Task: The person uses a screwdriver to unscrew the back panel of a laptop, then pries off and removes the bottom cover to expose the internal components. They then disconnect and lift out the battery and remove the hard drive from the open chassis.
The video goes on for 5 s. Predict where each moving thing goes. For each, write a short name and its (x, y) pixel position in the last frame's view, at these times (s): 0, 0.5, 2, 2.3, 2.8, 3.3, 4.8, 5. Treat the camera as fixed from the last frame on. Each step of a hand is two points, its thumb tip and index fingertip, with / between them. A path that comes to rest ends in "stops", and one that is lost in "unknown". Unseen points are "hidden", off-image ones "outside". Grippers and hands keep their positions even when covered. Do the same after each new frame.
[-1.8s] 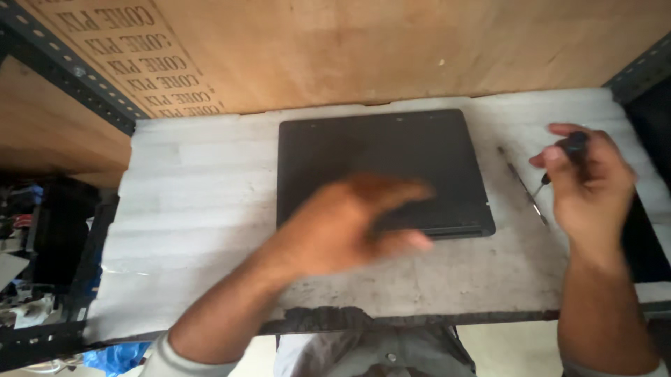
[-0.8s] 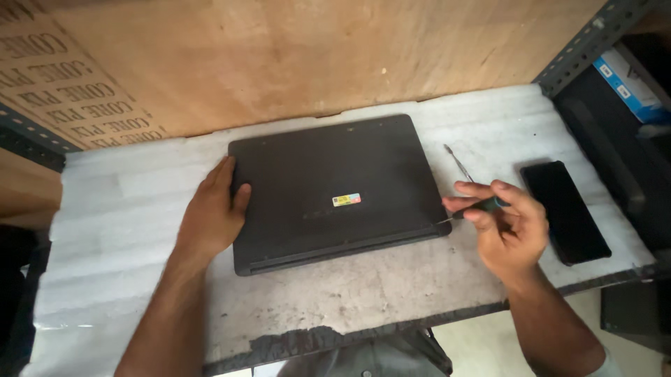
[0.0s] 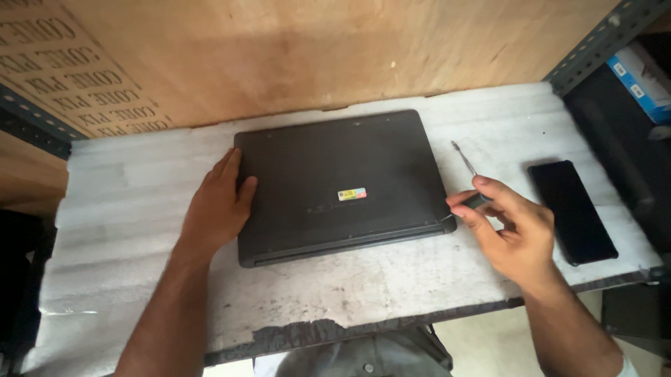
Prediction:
black-handled screwdriver: (468, 205) (475, 196) (473, 207) (475, 202) (465, 208) (467, 198) (417, 216) (412, 207)
left hand: (252, 179)/(233, 149) (253, 178)/(235, 148) (445, 216)/(451, 176) (479, 212)/(480, 182) (474, 222)/(469, 194) (448, 228)/(456, 200) (349, 257)/(366, 185) (360, 248)/(369, 181)
right hand: (462, 208)/(475, 178) (471, 185)/(494, 174) (467, 211)/(461, 185) (476, 187)/(478, 163) (461, 206)/(458, 175) (460, 205)/(468, 162) (414, 220)/(418, 190) (403, 217)/(405, 194)

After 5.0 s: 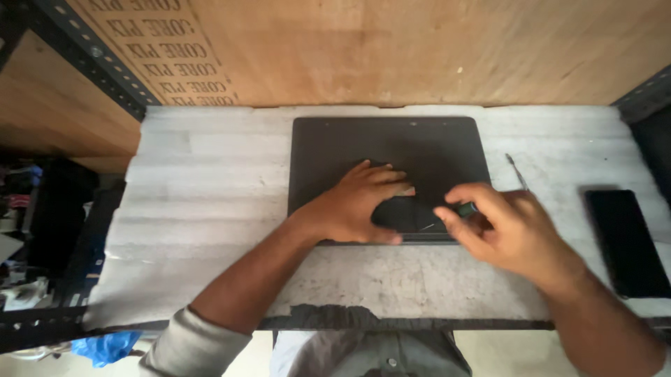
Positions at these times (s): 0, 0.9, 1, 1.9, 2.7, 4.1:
black-handled screwdriver: (456, 214) (431, 211) (424, 203) (426, 205) (434, 203) (307, 209)
left hand: (396, 246)/(414, 182) (438, 226)/(437, 205) (440, 224)/(430, 198) (447, 237)/(448, 203) (432, 220)/(436, 191) (312, 221)/(310, 202)
right hand: (444, 223)/(451, 200) (429, 223)/(427, 204) (417, 216)/(423, 199) (423, 211)/(417, 188) (429, 212)/(420, 178) (301, 214)/(288, 197)

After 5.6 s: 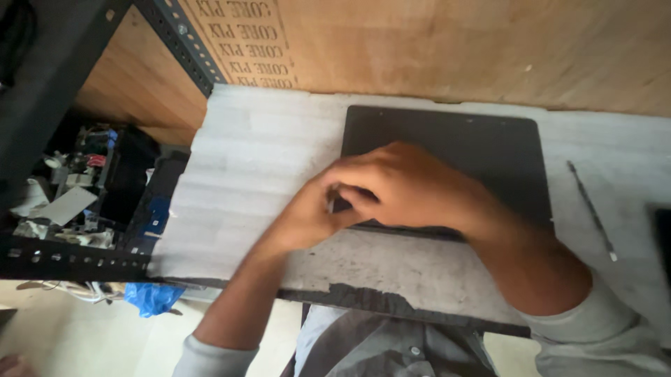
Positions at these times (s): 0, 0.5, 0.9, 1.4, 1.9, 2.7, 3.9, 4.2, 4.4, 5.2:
black-handled screwdriver: (349, 196) (354, 192) (350, 195) (359, 183) (383, 84) (418, 57) (497, 98) (493, 94) (494, 91) (501, 100)
left hand: (363, 212)/(365, 183) (362, 208)/(362, 181) (356, 211)/(359, 195) (360, 202)/(362, 187) (379, 103)/(382, 90) (384, 102)/(381, 91) (379, 132)/(385, 119) stops
right hand: (341, 200)/(326, 184) (348, 206)/(343, 183) (347, 214)/(333, 185) (348, 194)/(336, 164) (382, 86)/(387, 36) (420, 51)/(419, 14) (501, 88)/(519, 50) (500, 90)/(508, 50) (486, 92)/(503, 48) (489, 79)/(517, 60)

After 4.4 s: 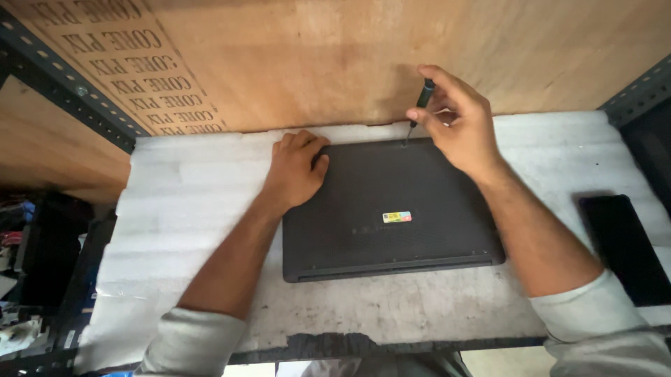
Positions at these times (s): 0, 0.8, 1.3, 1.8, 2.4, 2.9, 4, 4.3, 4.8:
black-handled screwdriver: (419, 109) (428, 116) (420, 110) (419, 116) (425, 113) (424, 110) (424, 113) (432, 104) (491, 80)
left hand: (324, 158)/(327, 144) (322, 158)/(325, 144) (321, 159)/(324, 144) (320, 159)/(323, 144) (321, 159)/(323, 144) (322, 158)/(324, 144) (390, 147)/(401, 141) (399, 150)/(402, 142) (399, 153)/(394, 132)
right hand: (414, 111)/(419, 70) (414, 98)/(435, 78) (413, 104)/(420, 81) (419, 109)/(412, 87) (424, 110)/(420, 82) (426, 112)/(423, 84) (418, 112)/(422, 83) (433, 108)/(428, 70) (490, 79)/(493, 51)

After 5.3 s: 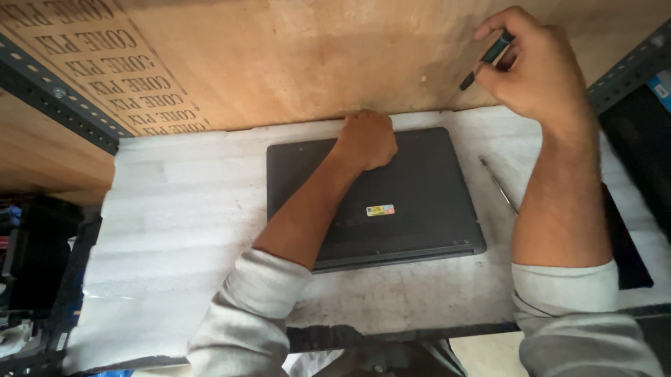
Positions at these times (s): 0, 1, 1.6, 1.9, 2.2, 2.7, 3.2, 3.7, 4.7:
black-handled screwdriver: (480, 68) (486, 67) (487, 70) (496, 64) (500, 62) (504, 64) (477, 83) (495, 48) (513, 43)
left hand: (388, 139)/(379, 129) (385, 130)/(381, 130) (370, 136)/(368, 134) (329, 154)/(327, 151) (256, 174)/(258, 173) (255, 161)/(248, 158) (377, 162)/(341, 132) (387, 155)/(332, 105) (386, 160)/(331, 115)
right hand: (481, 67)/(484, 42) (488, 66)/(490, 43) (488, 67)/(493, 42) (494, 64)/(501, 35) (498, 60)/(510, 38) (499, 56)/(509, 29) (469, 79)/(474, 46) (493, 41)/(515, 3) (503, 41)/outside

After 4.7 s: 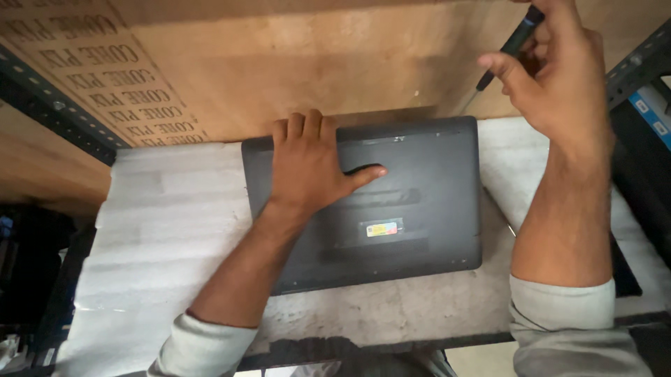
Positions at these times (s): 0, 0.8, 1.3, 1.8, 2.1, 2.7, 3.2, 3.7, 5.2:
black-handled screwdriver: (501, 61) (494, 68) (446, 117) (453, 117) (450, 120) (456, 120) (494, 84) (373, 123) (370, 107)
black laptop: (367, 204) (370, 206) (376, 236) stops
left hand: (382, 172)/(327, 127) (379, 173)/(333, 128) (376, 202)/(337, 175) (422, 149)/(419, 126) (457, 138)/(447, 126) (453, 166)/(439, 157) (439, 167)/(434, 159) (243, 160)/(244, 158) (248, 193)/(248, 190)
right hand: (491, 58)/(518, 3) (489, 53)/(500, 29) (438, 110)/(441, 88) (450, 102)/(445, 91) (440, 101)/(452, 93) (446, 116)/(453, 92) (504, 68)/(507, 57) (378, 116)/(381, 83) (362, 101)/(358, 68)

